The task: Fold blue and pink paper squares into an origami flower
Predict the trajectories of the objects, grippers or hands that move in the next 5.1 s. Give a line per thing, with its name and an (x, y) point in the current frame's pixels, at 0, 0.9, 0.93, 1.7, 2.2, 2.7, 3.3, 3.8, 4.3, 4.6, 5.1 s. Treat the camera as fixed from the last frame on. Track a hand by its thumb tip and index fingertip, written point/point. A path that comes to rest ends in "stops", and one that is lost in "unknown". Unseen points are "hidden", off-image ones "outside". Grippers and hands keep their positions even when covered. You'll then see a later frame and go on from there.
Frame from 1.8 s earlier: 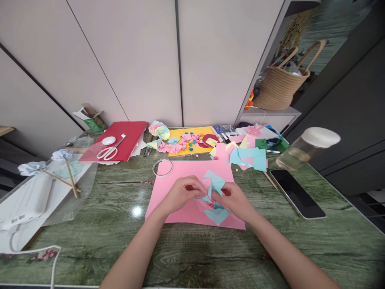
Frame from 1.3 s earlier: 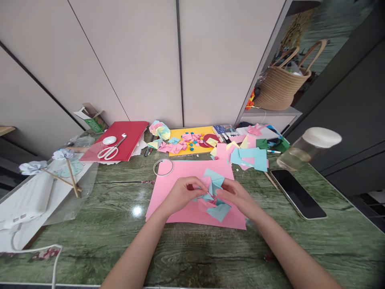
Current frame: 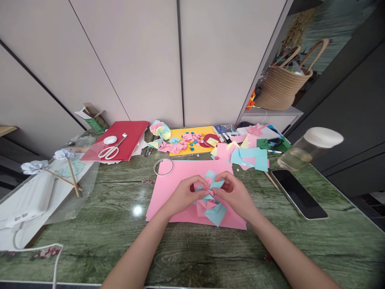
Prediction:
pink and blue origami flower: (211, 198) (207, 197) (207, 197) (208, 195) (209, 194) (208, 194) (210, 189) (210, 186) stops
thin white tape roll: (163, 167) (163, 167) (163, 167) (163, 167) (163, 167) (163, 167) (163, 167) (163, 166) (198, 178) (202, 177) (199, 175)
left hand: (210, 192)/(209, 189) (205, 189)/(206, 181) (205, 189)/(206, 181) (210, 195)/(204, 178) (212, 197)/(210, 186) (210, 196)/(211, 189) (209, 187)/(209, 186) (166, 173)/(168, 172) (208, 187)/(207, 187) (212, 192)/(211, 190) (210, 190)/(210, 187)
right hand: (214, 190)/(218, 183) (210, 190)/(211, 177) (211, 190)/(211, 177) (211, 190)/(212, 185) (211, 187)/(210, 183) (209, 190)/(207, 184) (214, 187)/(214, 173) (225, 175)/(225, 166) (217, 189)/(212, 175) (218, 190)/(215, 177) (219, 186)/(218, 184)

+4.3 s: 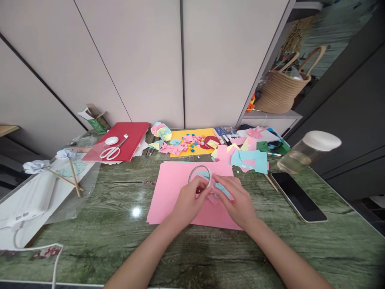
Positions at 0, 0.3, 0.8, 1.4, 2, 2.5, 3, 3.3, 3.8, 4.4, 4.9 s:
pink and blue origami flower: (211, 188) (211, 188) (211, 188) (211, 188) (211, 188) (211, 188) (208, 188) (210, 189) (207, 192) (212, 196) (216, 202)
thin white tape roll: (200, 179) (204, 178) (201, 176) (199, 178) (200, 181) (171, 163) (165, 168) stops
left hand: (209, 188)/(208, 188) (212, 193)/(212, 192) (211, 191)/(211, 188) (209, 192)/(209, 191) (208, 195)/(209, 195) (181, 172)/(181, 171) (192, 178)/(192, 170) (202, 181)/(196, 168) (207, 187)/(205, 181) (214, 194)/(209, 189) (214, 199)/(216, 190)
right hand: (217, 190)/(213, 177) (219, 191)/(216, 178) (219, 187)/(219, 185) (220, 189)/(216, 186) (218, 192)/(217, 194) (222, 179)/(221, 170) (217, 188)/(213, 172) (216, 187)/(215, 170) (218, 188)/(223, 169) (218, 188)/(225, 164) (218, 191)/(228, 161)

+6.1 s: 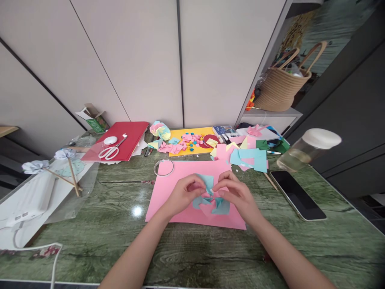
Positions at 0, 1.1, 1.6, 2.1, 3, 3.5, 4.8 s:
left hand: (205, 190)/(205, 190) (206, 193)/(206, 192) (205, 191)/(201, 191) (203, 192)/(200, 191) (206, 189)/(205, 179) (210, 192)/(207, 187) (210, 195)/(204, 191)

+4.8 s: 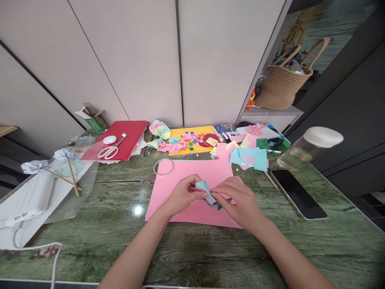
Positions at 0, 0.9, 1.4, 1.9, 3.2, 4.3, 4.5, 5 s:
pink and blue origami flower: (208, 194) (208, 195) (207, 194) (207, 193) (208, 192) (207, 182) (204, 176) (205, 174)
left hand: (209, 195)/(203, 191) (209, 195)/(202, 192) (209, 195)/(202, 192) (208, 194)/(203, 192) (209, 195)/(203, 191) (200, 184)/(192, 182) (196, 179)/(187, 179) (196, 176)/(192, 172)
right hand: (215, 194)/(213, 196) (216, 195)/(212, 197) (216, 196)/(211, 196) (216, 196)/(212, 196) (217, 194)/(215, 198) (235, 169)/(229, 161) (221, 184)/(217, 174) (225, 179)/(220, 178)

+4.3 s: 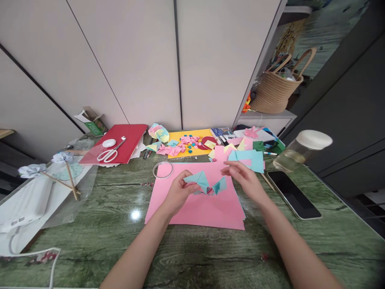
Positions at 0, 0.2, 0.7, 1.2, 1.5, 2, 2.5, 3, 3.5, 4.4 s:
pink and blue origami flower: (206, 184) (203, 178) (204, 176) (205, 182) (206, 184) (207, 187) (211, 186) (209, 187) (208, 189) (205, 190)
left hand: (199, 185)/(191, 184) (195, 180)/(187, 181) (195, 178)/(191, 174) (199, 180)/(200, 175) (200, 182)/(201, 177) (201, 185)/(204, 176) (202, 187)/(207, 177) (202, 186)/(208, 177) (202, 183)/(206, 178) (201, 184)/(203, 182)
right hand: (232, 171)/(226, 163) (219, 185)/(216, 175) (222, 180)/(219, 179) (218, 179)/(216, 172) (216, 182)/(216, 180) (216, 183)/(213, 180) (218, 184)/(220, 174) (220, 184)/(213, 180) (216, 185)/(213, 182) (214, 184)/(214, 180)

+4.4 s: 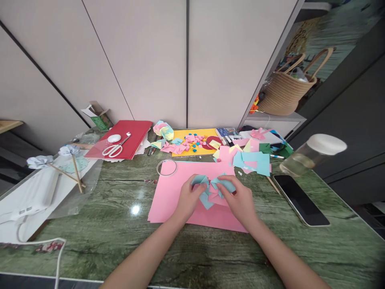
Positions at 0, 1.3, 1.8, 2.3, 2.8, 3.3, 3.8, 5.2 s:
left hand: (206, 184)/(209, 182) (206, 185)/(206, 182) (203, 186)/(208, 186) (202, 187)/(206, 184) (200, 188)/(204, 185) (201, 189)/(205, 189) (201, 189)/(205, 188) (203, 187)/(206, 183)
right hand: (220, 185)/(219, 181) (220, 186)/(214, 184) (219, 188)/(211, 185) (220, 187)/(216, 182) (218, 187)/(213, 187) (217, 187)/(213, 186) (216, 189)/(210, 188) (217, 188)/(213, 182)

